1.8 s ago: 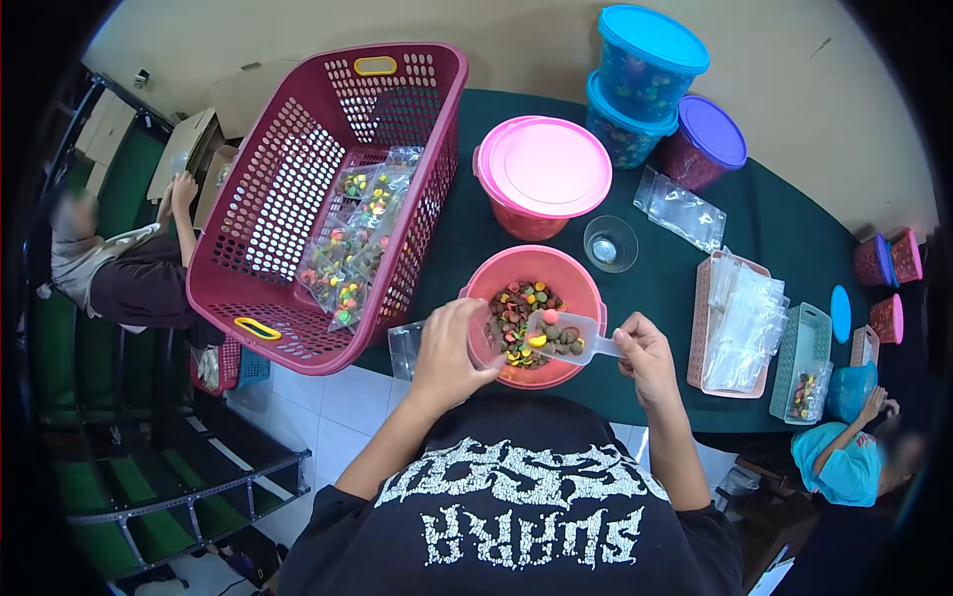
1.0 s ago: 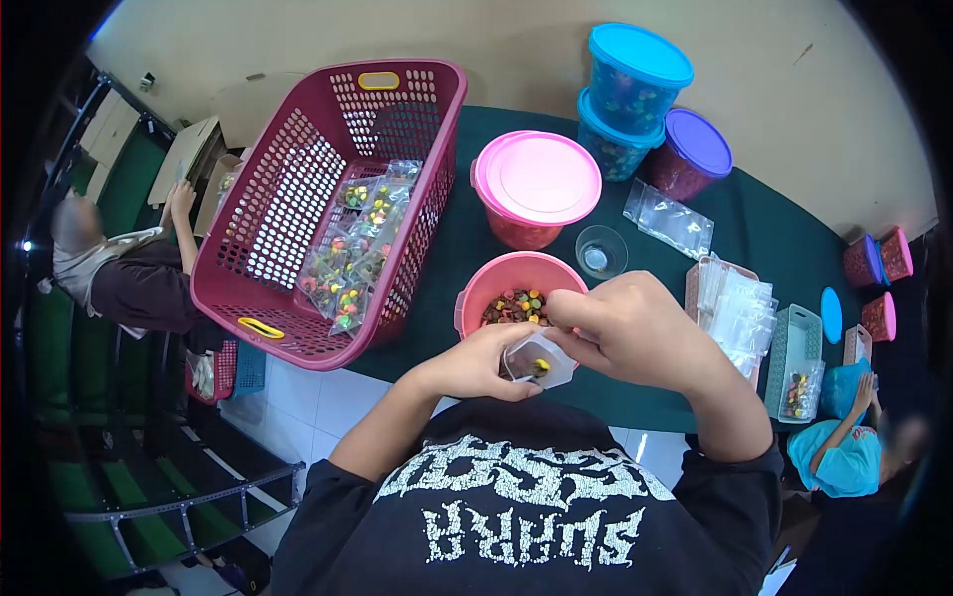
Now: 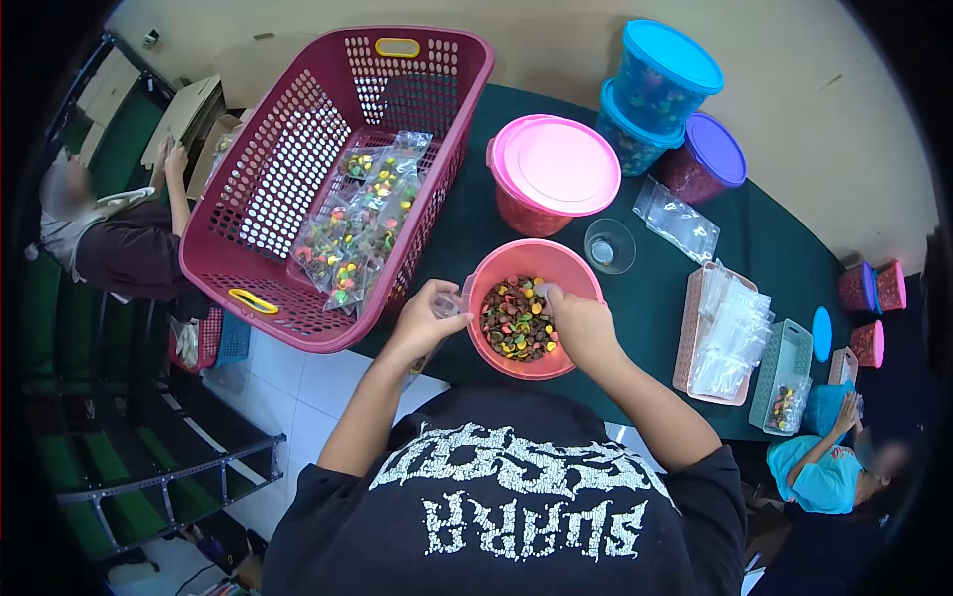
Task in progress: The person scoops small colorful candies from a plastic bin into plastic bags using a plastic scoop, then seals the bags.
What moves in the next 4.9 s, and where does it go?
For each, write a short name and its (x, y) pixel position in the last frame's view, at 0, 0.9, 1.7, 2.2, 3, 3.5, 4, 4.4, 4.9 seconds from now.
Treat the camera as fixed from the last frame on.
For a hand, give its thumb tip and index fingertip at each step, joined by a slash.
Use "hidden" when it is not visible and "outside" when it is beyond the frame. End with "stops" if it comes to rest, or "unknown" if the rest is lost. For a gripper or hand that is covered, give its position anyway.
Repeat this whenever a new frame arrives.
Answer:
translucent plastic scoop: (546, 295) (542, 331) (564, 322) (580, 347) (554, 301) (524, 345) (546, 317) (544, 329) (655, 230)
clear zip bag with candies: (438, 316) (454, 322) (491, 335) (527, 350) (465, 327) (458, 331) (467, 323) (495, 338) (474, 319)
left hand: (468, 317)/(455, 290) (485, 325)/(470, 295) (515, 359)/(509, 299) (552, 371)/(552, 301) (492, 342)/(499, 311) (485, 332)/(485, 304) (493, 343)/(482, 295) (525, 360)/(519, 299) (494, 329)/(497, 285)
right hand: (561, 311)/(554, 295) (578, 304)/(584, 306) (627, 296)/(626, 300) (609, 337)/(623, 323) (567, 302)/(574, 294) (558, 326)/(551, 326) (596, 289)/(586, 299) (601, 311)/(598, 303) (707, 242)/(700, 241)

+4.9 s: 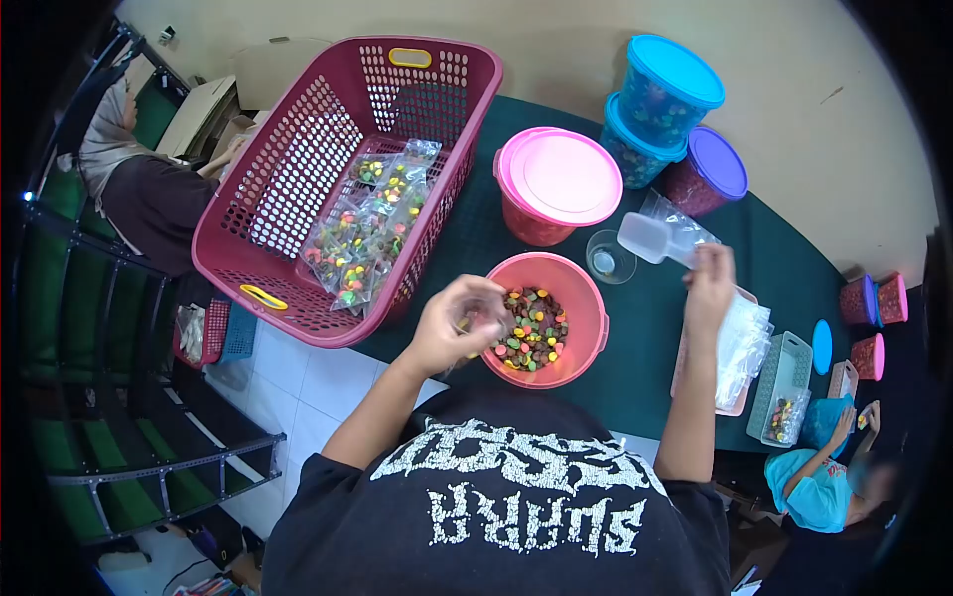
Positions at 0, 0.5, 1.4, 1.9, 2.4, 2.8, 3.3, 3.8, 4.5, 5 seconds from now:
translucent plastic scoop: (652, 240) (616, 269) stops
clear zip bag with candies: (476, 320) (462, 321) (429, 327) (450, 330) (462, 337) (546, 370) (571, 363) (570, 363) (565, 379) (568, 387)
round pink lid: (566, 176) (566, 176) (548, 264) (544, 321) (539, 319) (540, 308) stops
left hand: (495, 330)/(499, 289) (477, 318)/(473, 279) (446, 325)/(436, 281) (468, 326)/(452, 281) (473, 340)/(455, 291) (544, 374)/(561, 319) (571, 356)/(561, 342) (569, 357)/(562, 352) (566, 370)/(553, 364) (567, 375)/(557, 375)
right hand: (703, 252)/(696, 252) (634, 289)/(639, 283) (593, 325)/(587, 316) (600, 382)/(585, 376) (599, 374)/(584, 367) (548, 388)/(549, 337) (580, 356)/(583, 343) (577, 360)/(581, 351) (568, 374)/(570, 362) (581, 370)/(588, 362)

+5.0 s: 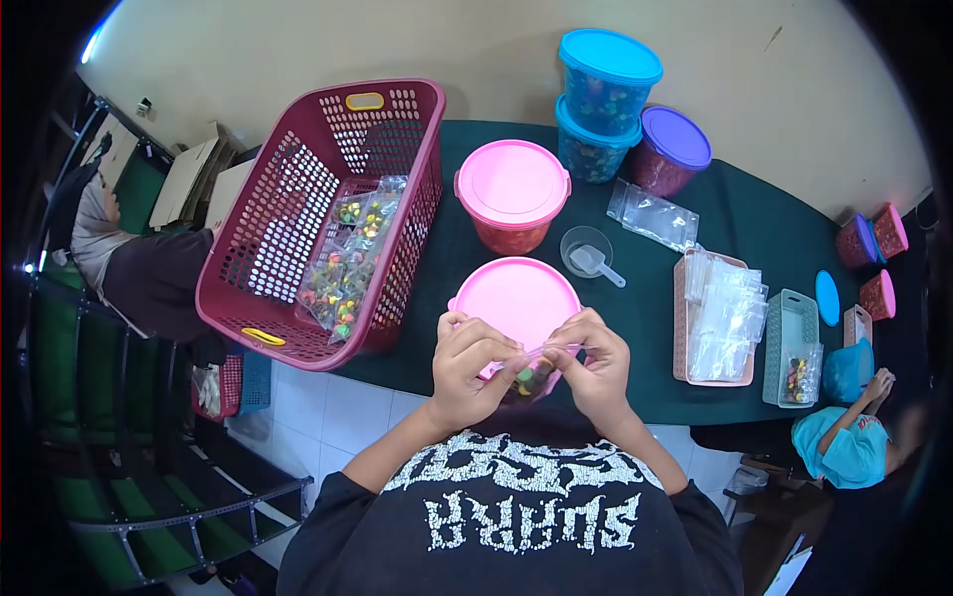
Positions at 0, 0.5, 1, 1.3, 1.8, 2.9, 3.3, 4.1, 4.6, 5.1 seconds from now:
clear zip bag with candies: (530, 372) (528, 371) (548, 316) (550, 348) (560, 357) (543, 364) (416, 316) (273, 278) (279, 307) hidden
left hand: (526, 361)/(516, 362) (515, 355)/(502, 357) (552, 355)/(550, 321) (536, 350)/(542, 340) (550, 355)/(542, 356) (538, 374)/(525, 349) (409, 337)/(406, 303) (243, 279)/(248, 248) (260, 309)/(265, 280) (504, 398)/(519, 393)
right hand: (542, 356)/(548, 346) (567, 344)/(573, 339) (535, 363)/(544, 345) (561, 340)/(579, 330) (582, 360)/(596, 352) (554, 362)/(541, 345) (443, 330)/(437, 291) (290, 257)/(313, 238) (357, 299)/(364, 273) (589, 421)/(578, 412)

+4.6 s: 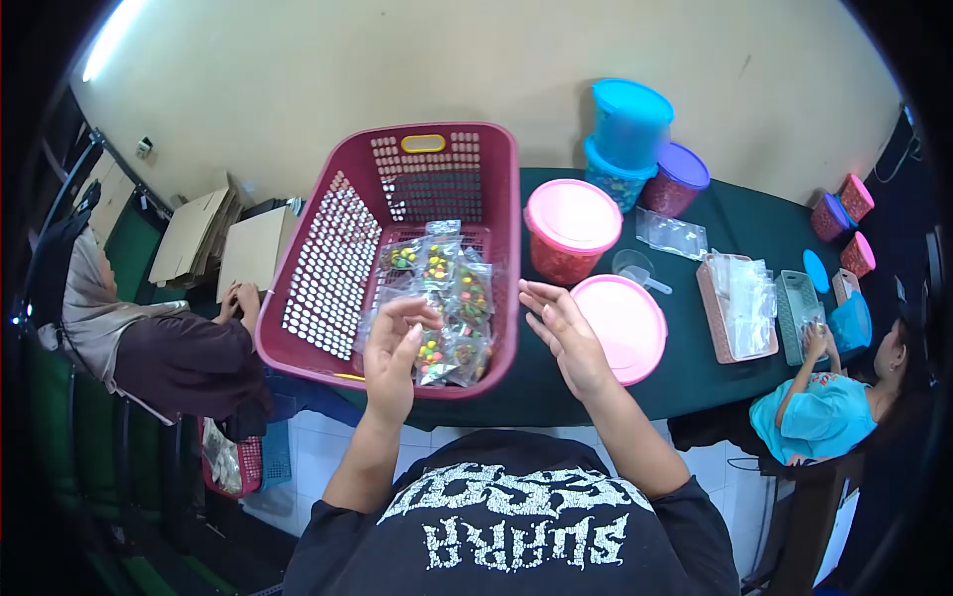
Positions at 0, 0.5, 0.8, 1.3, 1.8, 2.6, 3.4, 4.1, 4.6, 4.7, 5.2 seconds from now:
empty clear zip bag: hidden hidden hidden hidden (763, 330) (749, 337) (781, 317) (763, 334) (707, 355) (698, 362) (658, 356)
left hand: (417, 334)/(419, 300) (655, 376)/(663, 369) (693, 382)/(698, 377) (716, 368)/(718, 368) (742, 342)/(739, 337) (739, 347)/(731, 340) (772, 317)/(771, 316) (764, 324)/(753, 306) (695, 342)/(698, 335) (686, 348)/(691, 342) (679, 362)/(677, 327)
right hand: (547, 305)/(529, 287) (699, 388)/(688, 384) (717, 405)/(712, 404) (758, 397)/(753, 394) (783, 348)/(782, 347) (760, 344)/(764, 342) (786, 330)/(788, 318) (772, 319)/(770, 318) (731, 344)/(727, 337) (723, 355)/(719, 349) (693, 365)/(689, 364)

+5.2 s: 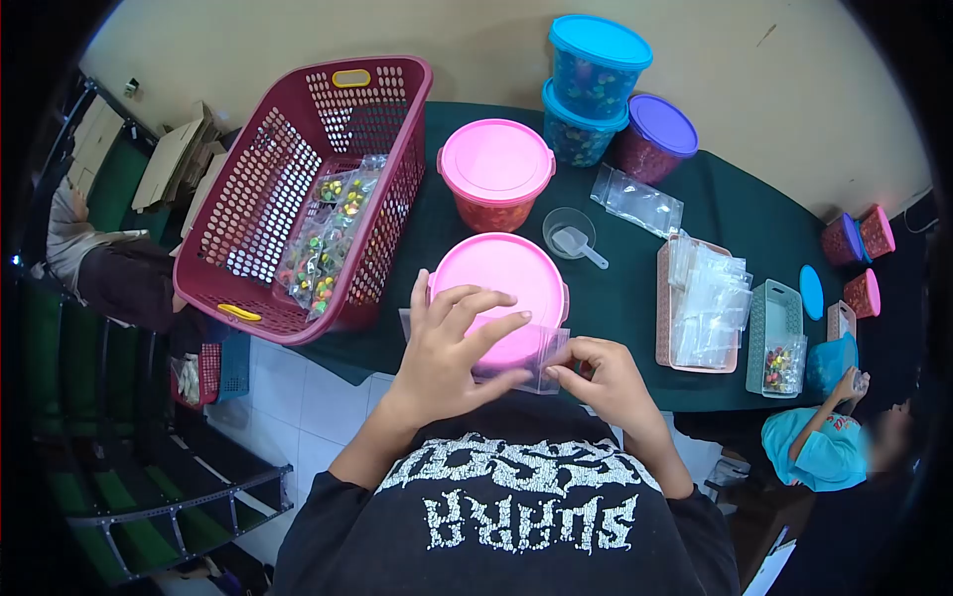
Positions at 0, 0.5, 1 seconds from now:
empty clear zip bag: (491, 350) (513, 351) (527, 356)
left hand: (517, 365)/(517, 321) (558, 395)/(566, 308) (537, 379)/(543, 307)
right hand: (550, 374)/(551, 369) (554, 369)/(560, 364) (522, 370)/(540, 366)

